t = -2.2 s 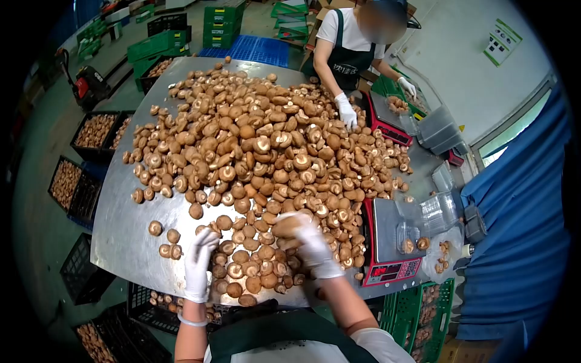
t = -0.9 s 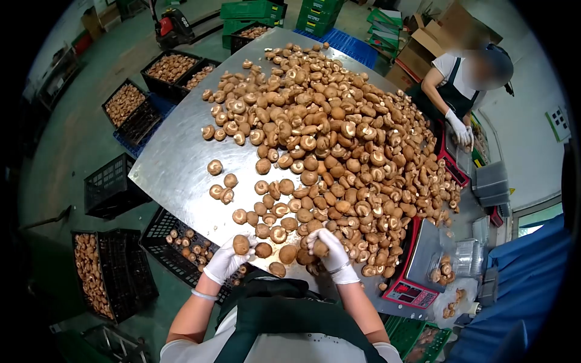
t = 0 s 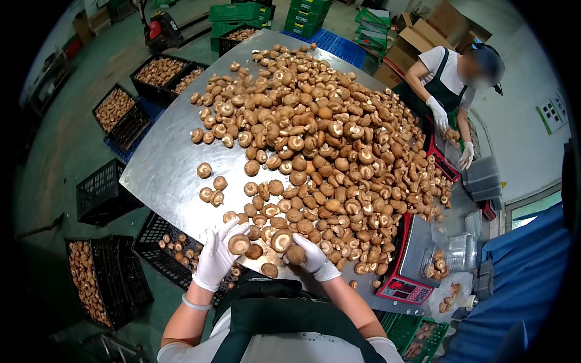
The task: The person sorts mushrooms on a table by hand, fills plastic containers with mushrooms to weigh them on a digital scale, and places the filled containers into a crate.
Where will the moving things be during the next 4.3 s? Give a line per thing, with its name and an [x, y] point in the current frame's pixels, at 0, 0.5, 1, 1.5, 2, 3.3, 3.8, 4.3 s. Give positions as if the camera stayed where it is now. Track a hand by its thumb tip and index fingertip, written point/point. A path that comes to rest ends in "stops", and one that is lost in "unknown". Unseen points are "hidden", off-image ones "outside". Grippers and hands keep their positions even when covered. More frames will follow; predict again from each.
handful of brown mushrooms: [288, 247] [269, 269] [277, 258] [298, 261] [314, 262] [304, 254] [301, 251] [354, 251]
brown mushroom: [239, 244] [224, 236] [244, 242] hidden hidden hidden hidden hidden
brown mushroom: hidden hidden hidden hidden hidden [234, 210] [269, 228] [292, 237]
left hand: [209, 229]/[238, 221] [196, 221]/[224, 213] [224, 236]/[247, 222] [276, 222]/[277, 212] [290, 225]/[293, 212] [220, 204]/[240, 200] [265, 229]/[270, 215] [300, 241]/[295, 218]
right hand: [294, 240]/[284, 237] [267, 273]/[268, 263] [280, 246]/[266, 242] [307, 255]/[285, 249] [327, 258]/[305, 248] [316, 244]/[295, 236] [302, 246]/[289, 233] [359, 246]/[348, 233]

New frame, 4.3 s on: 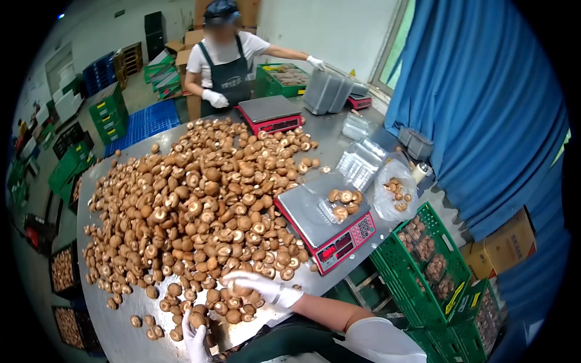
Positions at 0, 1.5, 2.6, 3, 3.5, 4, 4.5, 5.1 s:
small bunch of brown mushrooms: hidden hidden [205, 294] [205, 290] [224, 295] [209, 308] [208, 307] [218, 318]
brown mushroom: hidden hidden [208, 342] [196, 341] [185, 337] [184, 336] hidden hidden
left hand: [201, 318]/[188, 305] [305, 266]/[296, 258] [219, 347]/[200, 340] [199, 345]/[194, 339] [187, 344]/[176, 333] [194, 342]/[170, 333] [185, 351]/[182, 345] [205, 326]/[194, 320]
right hand: [236, 283]/[225, 280] [374, 180]/[367, 177] [209, 301]/[203, 290] [206, 291]/[202, 284] [217, 276]/[209, 287] [210, 316]/[199, 305] [204, 294]/[194, 301] [204, 309]/[200, 307]

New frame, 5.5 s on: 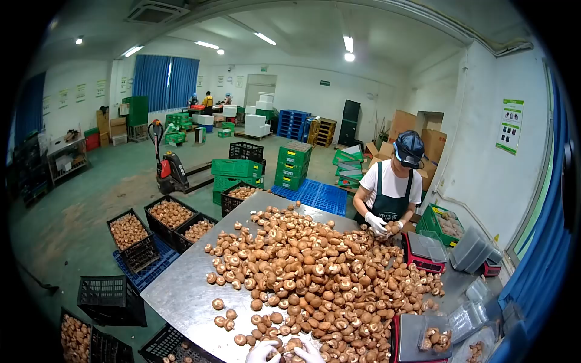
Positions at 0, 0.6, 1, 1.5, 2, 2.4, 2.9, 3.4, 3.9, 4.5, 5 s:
clear plastic clamshell container: hidden hidden hidden hidden hidden hidden hidden hidden hidden [464, 320] [485, 302]
small bunch of brown mushrooms: [293, 349] [288, 357] [326, 360] [437, 349] hidden hidden hidden hidden hidden hidden hidden
brown mushroom: hidden hidden [285, 337] [358, 345] [384, 358] [407, 343] [403, 360] [414, 358] outside outside outside
left hand: [278, 357]/[278, 348] outside/[290, 341] [294, 347]/[290, 327] [369, 348]/[361, 335] [394, 360]/[387, 347] [416, 339]/[410, 333] [413, 344]/[414, 346] [427, 349]/[427, 346] outside outside outside/[398, 362]
right hand: [296, 348]/[297, 337] [298, 348]/[293, 343] [338, 347]/[322, 346] [432, 353]/[443, 340] [457, 349]/[464, 339] [459, 345]/[462, 337] [464, 327]/[461, 324] [448, 347]/[444, 349] unknown

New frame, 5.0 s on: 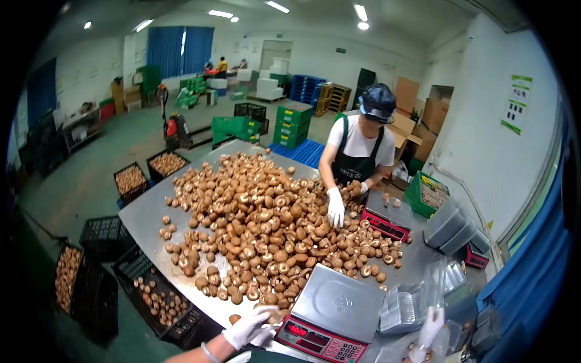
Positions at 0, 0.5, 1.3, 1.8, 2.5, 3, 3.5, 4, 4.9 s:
clear plastic clamshell container: [434, 289] [340, 298] [328, 298] stops
brown mushroom: [273, 318] [293, 309] [323, 295] stops
left hand: [268, 313]/[276, 309] [321, 312]/[328, 300] unknown
right hand: [429, 309]/[429, 313] [330, 331]/[335, 319] [223, 286]/[223, 281] [206, 276]/[208, 272] [192, 270]/[196, 267] [199, 271]/[202, 264] stops

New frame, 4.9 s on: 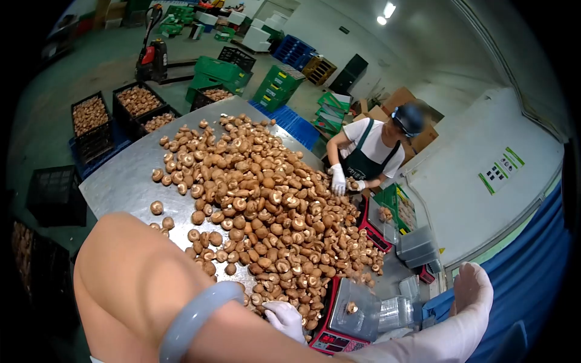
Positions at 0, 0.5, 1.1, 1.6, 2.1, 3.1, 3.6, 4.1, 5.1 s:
brown mushroom: hidden hidden hidden hidden hidden [218, 268] [217, 268] [225, 259] [348, 322]
brown mushroom: hidden hidden hidden hidden hidden hidden [264, 263] [272, 262] [365, 311]
right hand: [265, 311]/[266, 304] [265, 310]/[266, 303] [266, 315]/[267, 309] [305, 305]/[310, 291] [287, 250]/[307, 243] [299, 265]/[312, 256] [265, 271]/[269, 253] [266, 264]/[272, 252] [365, 318]/[376, 308]

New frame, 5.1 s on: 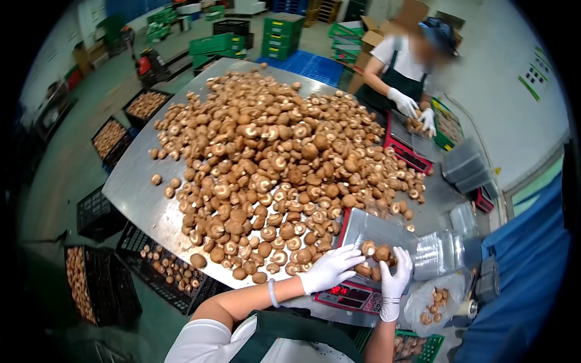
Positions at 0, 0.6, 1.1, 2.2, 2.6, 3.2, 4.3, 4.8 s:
large brown mushroom: hidden hidden [203, 218] [146, 225] [179, 219] [187, 224] [169, 220] [168, 208]
brown mushroom: hidden hidden hidden hidden hidden [246, 170] [184, 202] [183, 189]
left hand: [353, 274]/[362, 258] [222, 239]/[214, 215] [190, 211]/[212, 215] [138, 216]/[148, 218] [160, 205]/[183, 207] [186, 205]/[204, 209] [169, 197]/[185, 195] [167, 184]/[183, 180]
right hand: [381, 265]/[395, 250] [227, 231]/[237, 200] [236, 223]/[244, 205] [181, 209]/[186, 186] [188, 197]/[193, 182] [253, 166]/[251, 163] [223, 142]/[232, 140] [228, 131]/[225, 138]

